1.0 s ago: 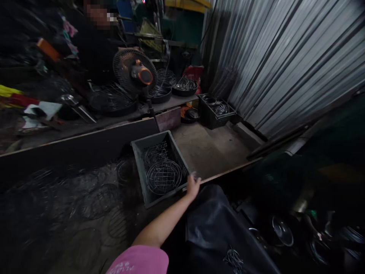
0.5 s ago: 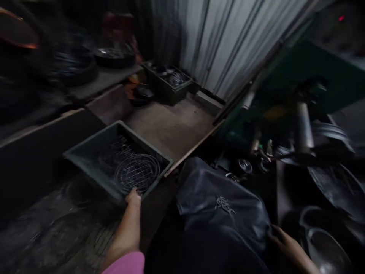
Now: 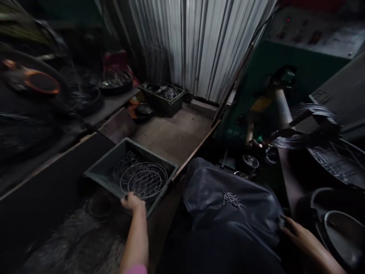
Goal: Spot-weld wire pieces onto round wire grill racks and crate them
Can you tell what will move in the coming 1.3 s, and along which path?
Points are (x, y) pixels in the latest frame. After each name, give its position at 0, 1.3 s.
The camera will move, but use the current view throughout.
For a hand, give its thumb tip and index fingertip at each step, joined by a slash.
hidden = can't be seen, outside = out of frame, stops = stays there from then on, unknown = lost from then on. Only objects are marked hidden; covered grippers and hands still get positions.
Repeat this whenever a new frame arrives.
round wire grill rack: (145, 181) (291, 209)
left hand: (132, 191)/(126, 193) (258, 178)/(252, 173)
right hand: (281, 226)/(278, 218) (310, 196)/(282, 191)

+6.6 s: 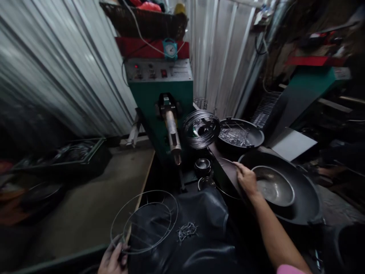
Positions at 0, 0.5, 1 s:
round wire grill rack: (146, 223) (149, 233) (149, 235)
thin wire ring: (225, 179) (170, 233) (152, 230)
left hand: (122, 245)/(120, 241) (98, 264)/(120, 246) (106, 270)/(125, 259)
right hand: (236, 169)/(231, 163) (174, 182)/(169, 183) (143, 196)/(139, 198)

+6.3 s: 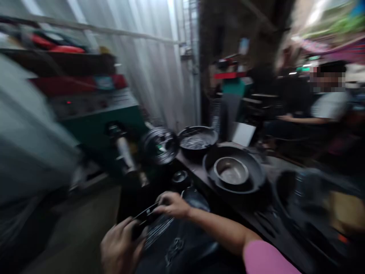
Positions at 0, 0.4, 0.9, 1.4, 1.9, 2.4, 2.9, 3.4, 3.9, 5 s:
round wire grill rack: (152, 225) (144, 221) (145, 203) (141, 195) (141, 194) (142, 195) stops
thin wire ring: (148, 214) (140, 212) (142, 197) (139, 190) (138, 189) (139, 189) (140, 188) (141, 189) (142, 191) (142, 193)
right hand: (148, 216)/(156, 211) (145, 207)/(152, 206) (143, 193)/(150, 193) (140, 186)/(147, 187) (139, 186)/(146, 186) (140, 185)/(147, 185) (140, 184)/(147, 184) (141, 185)/(147, 184) (163, 183)/(163, 182) (157, 191)/(157, 191)

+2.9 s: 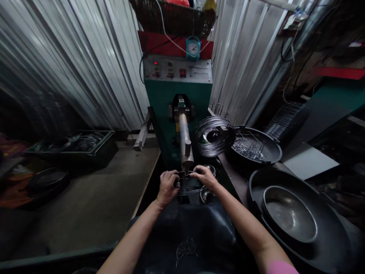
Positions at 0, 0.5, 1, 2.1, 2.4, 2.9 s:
round wire grill rack: (187, 185) (186, 186) (184, 186) (185, 187) (178, 191) (173, 196)
thin wire ring: (186, 177) (186, 178) (185, 179) (186, 182) (178, 187) (174, 191)
left hand: (176, 183)/(179, 180) (176, 183)/(178, 181) (171, 194)/(165, 185) (198, 201)/(195, 195) (193, 204)/(190, 197) (189, 207)/(183, 196)
right hand: (189, 174)/(194, 176) (189, 174)/(193, 176) (207, 182)/(206, 180) (200, 190)/(199, 188) (191, 190)/(191, 187) (184, 194)/(185, 185)

